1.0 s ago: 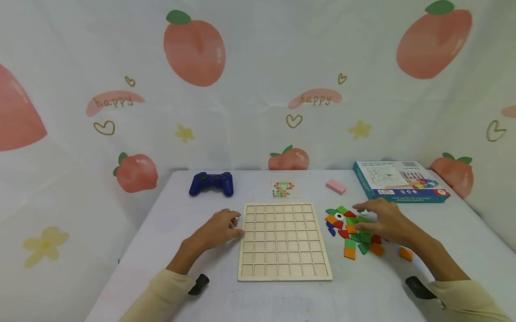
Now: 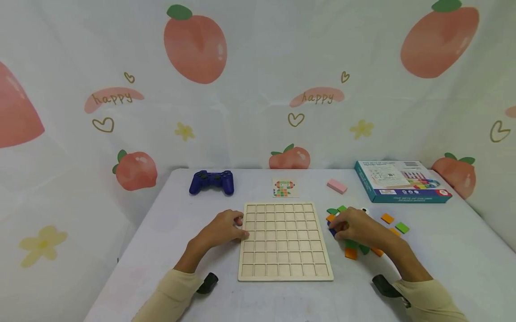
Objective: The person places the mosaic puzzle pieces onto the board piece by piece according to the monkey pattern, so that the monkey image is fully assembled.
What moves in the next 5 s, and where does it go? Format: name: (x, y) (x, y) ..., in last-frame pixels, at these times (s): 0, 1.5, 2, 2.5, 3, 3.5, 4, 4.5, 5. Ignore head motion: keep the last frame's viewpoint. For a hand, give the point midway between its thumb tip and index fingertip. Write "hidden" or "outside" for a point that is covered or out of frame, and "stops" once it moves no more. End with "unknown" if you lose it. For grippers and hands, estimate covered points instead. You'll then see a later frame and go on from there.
blue semicircle tile: (333, 232) (310, 223) stops
right hand: (330, 237) (307, 227) (306, 227) (318, 220) (329, 218) (327, 220) stops

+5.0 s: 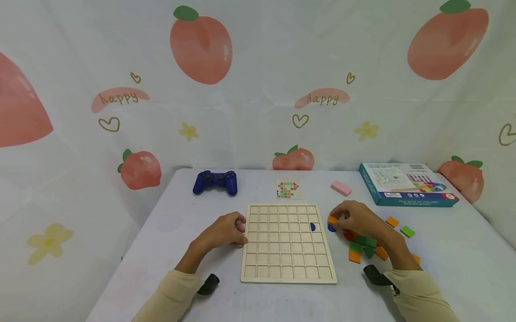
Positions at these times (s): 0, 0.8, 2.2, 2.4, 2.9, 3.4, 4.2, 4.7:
orange square tile: (333, 220) (308, 226) stops
right hand: (330, 223) (304, 229) (318, 218) (329, 216) (348, 214) (356, 213) stops

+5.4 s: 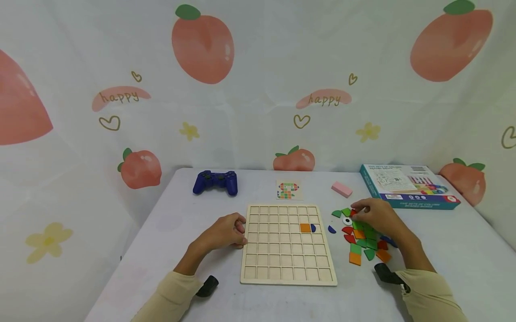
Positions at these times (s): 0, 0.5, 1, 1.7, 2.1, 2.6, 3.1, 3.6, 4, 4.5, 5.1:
red quarter-circle tile: (354, 213) (333, 213) (310, 216) (304, 219) stops
right hand: (351, 215) (329, 216) (306, 218) (301, 218) (302, 219) (301, 218) (308, 214) (327, 223) (338, 233) (347, 238) (343, 236)

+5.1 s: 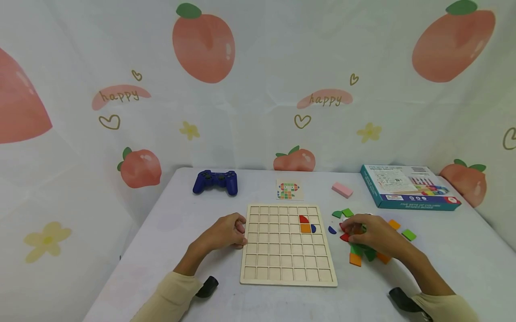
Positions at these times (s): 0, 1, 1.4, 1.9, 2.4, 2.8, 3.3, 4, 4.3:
red quarter-circle tile: (345, 237) (344, 238) (342, 236) (326, 234) (309, 235) stops
right hand: (343, 237) (340, 243) (338, 242) (320, 238) (304, 240) (302, 242) (305, 241) (315, 229) (331, 221)

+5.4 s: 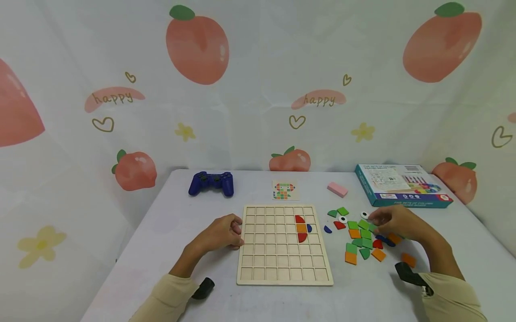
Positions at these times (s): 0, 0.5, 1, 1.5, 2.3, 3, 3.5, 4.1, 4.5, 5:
green square tile: (373, 227) (373, 226) (369, 222) (348, 221) (311, 232) (292, 235) stops
right hand: (371, 227) (372, 227) (369, 225) (347, 224) (307, 235) (290, 239) (287, 241) (289, 241) (296, 233) (319, 221)

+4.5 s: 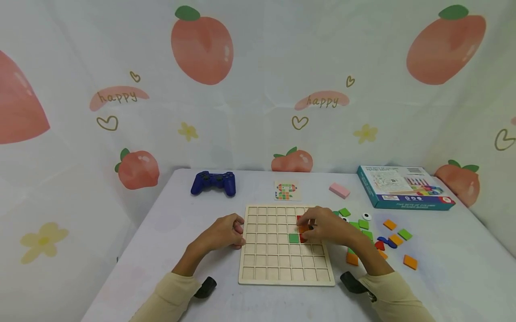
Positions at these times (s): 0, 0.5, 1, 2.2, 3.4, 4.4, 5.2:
round white eye tile: hidden hidden hidden (343, 221) (328, 222) (295, 227) (292, 227)
right hand: (298, 233) (321, 221) (335, 220) (342, 223) (325, 225) (292, 230) (289, 229)

